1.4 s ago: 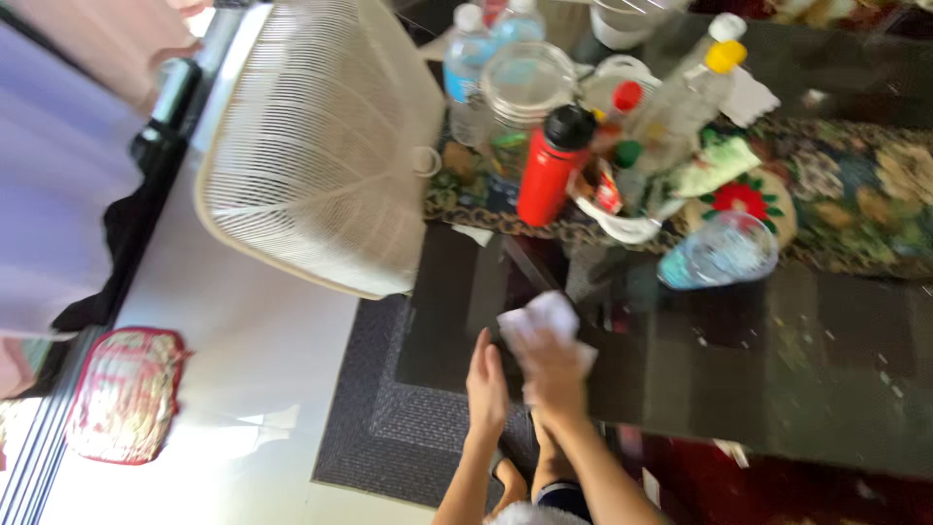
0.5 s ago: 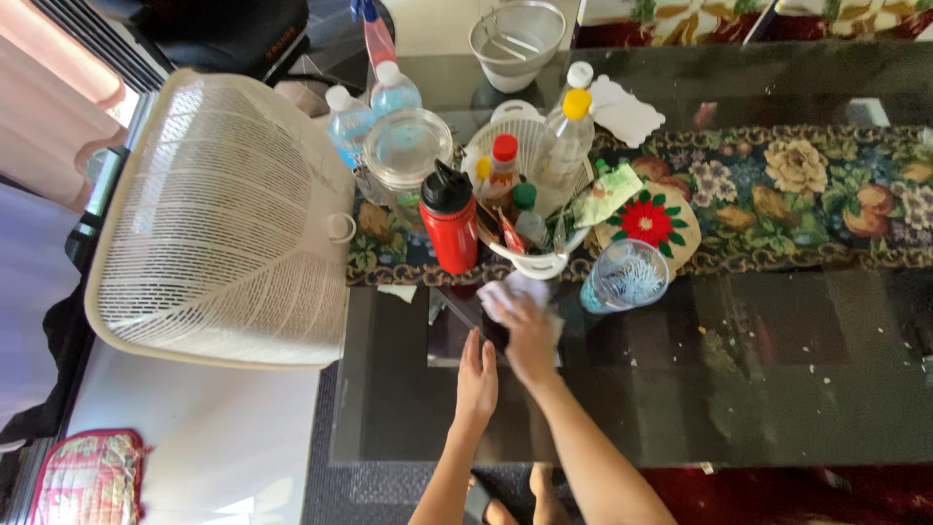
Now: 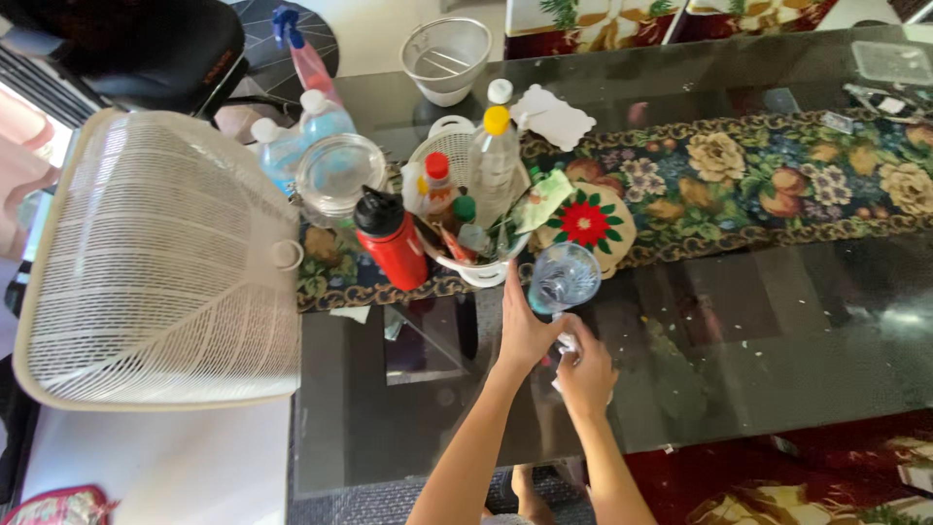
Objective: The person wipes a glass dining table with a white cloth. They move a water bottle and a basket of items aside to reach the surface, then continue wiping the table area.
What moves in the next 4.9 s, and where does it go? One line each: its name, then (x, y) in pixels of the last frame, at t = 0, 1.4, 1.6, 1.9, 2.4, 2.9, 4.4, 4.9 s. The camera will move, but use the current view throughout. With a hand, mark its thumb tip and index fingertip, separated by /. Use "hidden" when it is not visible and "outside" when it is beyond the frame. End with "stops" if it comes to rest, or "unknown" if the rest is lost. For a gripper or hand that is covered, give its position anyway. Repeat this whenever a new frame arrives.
white cloth: (571, 350) (436, 345) (463, 344) (567, 308) (455, 325) (574, 293) (579, 292) (680, 273)
clear blue patterned tumbler: (563, 279) (348, 332) stops
left hand: (568, 320)/(510, 263) (410, 383)/(375, 370) (478, 384)/(459, 362) (502, 356)/(487, 338) (466, 346)/(446, 331) (442, 345)/(437, 328) (561, 310)/(546, 295) (582, 300)/(571, 283)
right hand: (570, 353)/(580, 316) (426, 370)/(413, 343) (458, 385)/(449, 354) (563, 352)/(547, 315) (457, 356)/(454, 344) (555, 311)/(552, 289) (578, 311)/(570, 297) (665, 288)/(667, 257)

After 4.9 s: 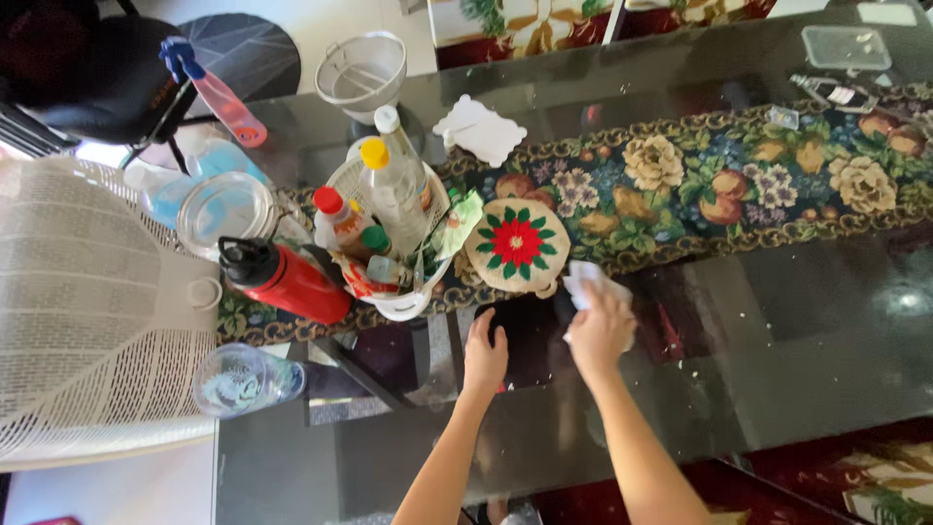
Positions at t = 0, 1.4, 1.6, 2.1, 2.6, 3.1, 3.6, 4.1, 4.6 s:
white cloth: (598, 296) (597, 210) (571, 172) (598, 171) (606, 194) (599, 214) (590, 237) (552, 258) (508, 291)
round woven trivet with red flower: (516, 244) (495, 167) (482, 142) (511, 153) (505, 174) (528, 203) (527, 191) (512, 232) (512, 232)
left hand: (500, 326)/(491, 308) (484, 175)/(475, 160) (475, 156)/(465, 137) (507, 171)/(501, 151) (518, 193)/(517, 176) (532, 224)/(536, 197) (515, 217)/(524, 196) (495, 277)/(495, 253) (453, 320)/(455, 300)
right hand: (584, 311)/(584, 279) (578, 236)/(576, 220) (550, 198)/(554, 185) (579, 197)/(580, 173) (589, 225)/(586, 205) (519, 231)/(531, 210) (584, 250)/(594, 229) (536, 281)/(535, 254) (503, 332)/(482, 296)

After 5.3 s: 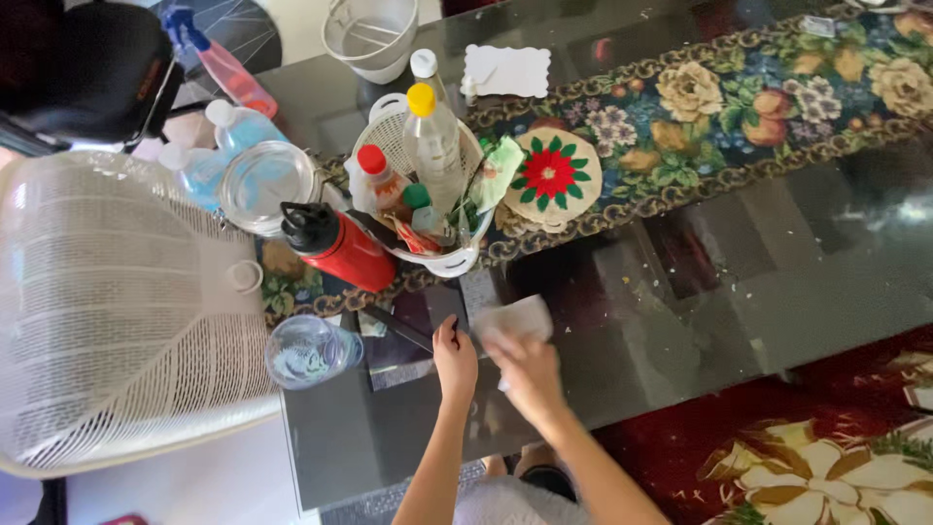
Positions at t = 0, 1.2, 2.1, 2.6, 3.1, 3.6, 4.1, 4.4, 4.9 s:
white cloth: (515, 327) (469, 308) (520, 327) (660, 271) (644, 298) (670, 324) (674, 328) (737, 335) (687, 322)
left hand: (457, 333)/(454, 318) (376, 355)/(381, 336) (507, 339)/(493, 320) (565, 308)/(554, 294) (592, 300)/(581, 288) (608, 302)/(596, 291) (613, 313)/(605, 301) (619, 320)/(611, 308) (614, 325)/(608, 313)
right hand: (507, 374)/(493, 349) (460, 338)/(455, 311) (505, 361)/(505, 339) (644, 287)/(638, 265) (636, 317)/(619, 292) (657, 344)/(643, 323) (661, 349)/(647, 329) (720, 357)/(741, 327) (650, 335)/(683, 302)

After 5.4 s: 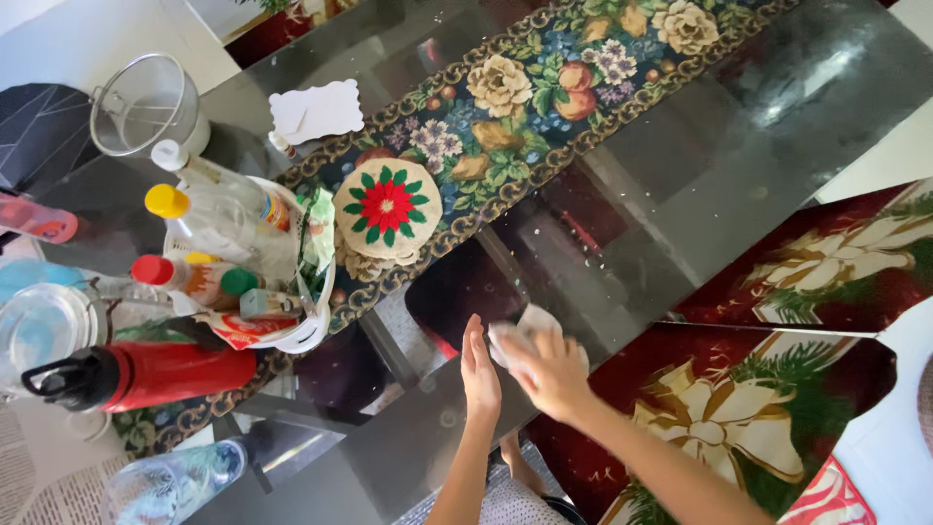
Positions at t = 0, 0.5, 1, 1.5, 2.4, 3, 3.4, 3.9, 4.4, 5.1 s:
white cloth: (534, 340) (539, 317) (541, 337) (494, 375) (511, 281) (523, 290) (521, 282) (535, 352) (546, 299) (546, 343)
left hand: (474, 335)/(476, 319) (483, 340)/(484, 323) (478, 349)/(483, 333) (433, 368)/(440, 354) (515, 306)/(510, 286) (517, 324)/(521, 288) (505, 320)/(517, 285) (521, 386)/(530, 352) (540, 318)/(538, 292) (530, 368)/(533, 351)
right hand: (516, 372)/(507, 334) (529, 337)/(514, 303) (573, 324)/(548, 313) (487, 407)/(474, 370) (515, 315)/(505, 286) (528, 324)/(516, 307) (516, 315)/(511, 290) (524, 387)/(537, 360) (553, 325)/(552, 300) (546, 383)/(548, 352)

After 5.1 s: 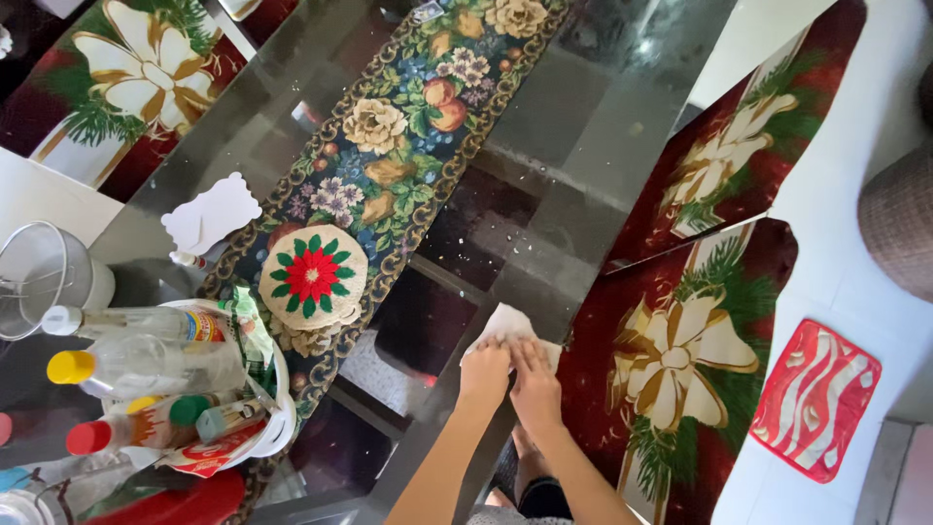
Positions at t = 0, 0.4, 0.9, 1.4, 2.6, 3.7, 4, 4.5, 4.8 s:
white cloth: (510, 335) (517, 280) (516, 326) (516, 329) (517, 320) (414, 440) (415, 333) (343, 441) (421, 320)
left hand: (507, 364)/(503, 347) (510, 306)/(507, 304) (501, 350)/(497, 351) (508, 354)/(505, 350) (508, 345)/(509, 346) (365, 434)/(351, 415) (335, 441)/(322, 425) (302, 490)/(302, 471) (325, 476)/(327, 456)
right hand: (523, 371)/(514, 343) (517, 304)/(514, 284) (511, 352)/(507, 330) (515, 358)/(510, 334) (523, 342)/(511, 324) (417, 480)/(388, 460) (430, 351)/(399, 336) (357, 473)/(321, 477) (427, 335)/(408, 313)

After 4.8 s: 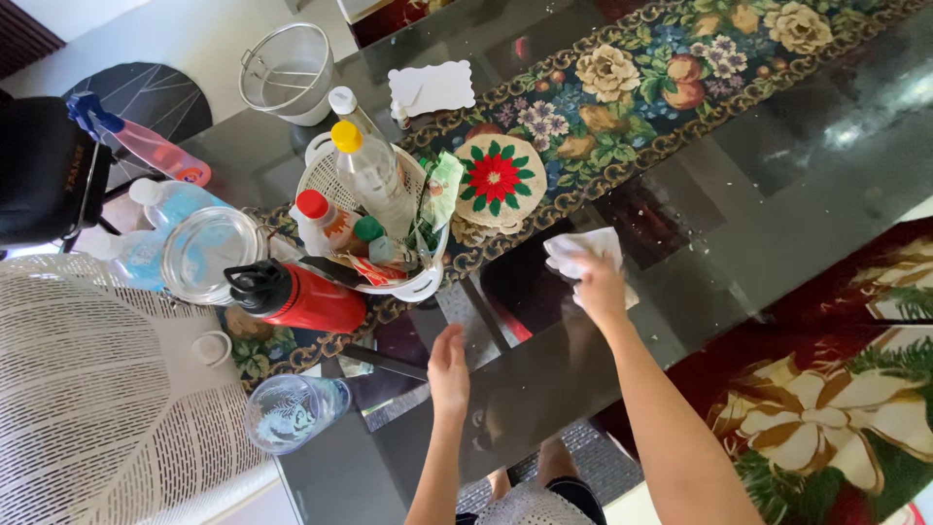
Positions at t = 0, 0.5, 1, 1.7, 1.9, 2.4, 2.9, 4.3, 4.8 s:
white cloth: (588, 260) (541, 317) (580, 350) (657, 289) (710, 273) (812, 189) (795, 250) (712, 286) (563, 356)
left hand: (455, 336)/(457, 325) (549, 331)/(525, 314) (533, 362)/(528, 345) (668, 309)/(655, 301) (686, 283)/(677, 277) (833, 243)/(806, 213) (818, 224)/(809, 226) (686, 270)/(681, 261) (463, 340)/(460, 331)
right hand: (587, 275)/(578, 249) (567, 331)/(558, 305) (623, 362)/(600, 338) (700, 284)/(675, 277) (755, 258)/(721, 251) (835, 141)/(809, 163) (797, 195)/(767, 174) (739, 258)/(724, 253) (540, 349)/(528, 321)

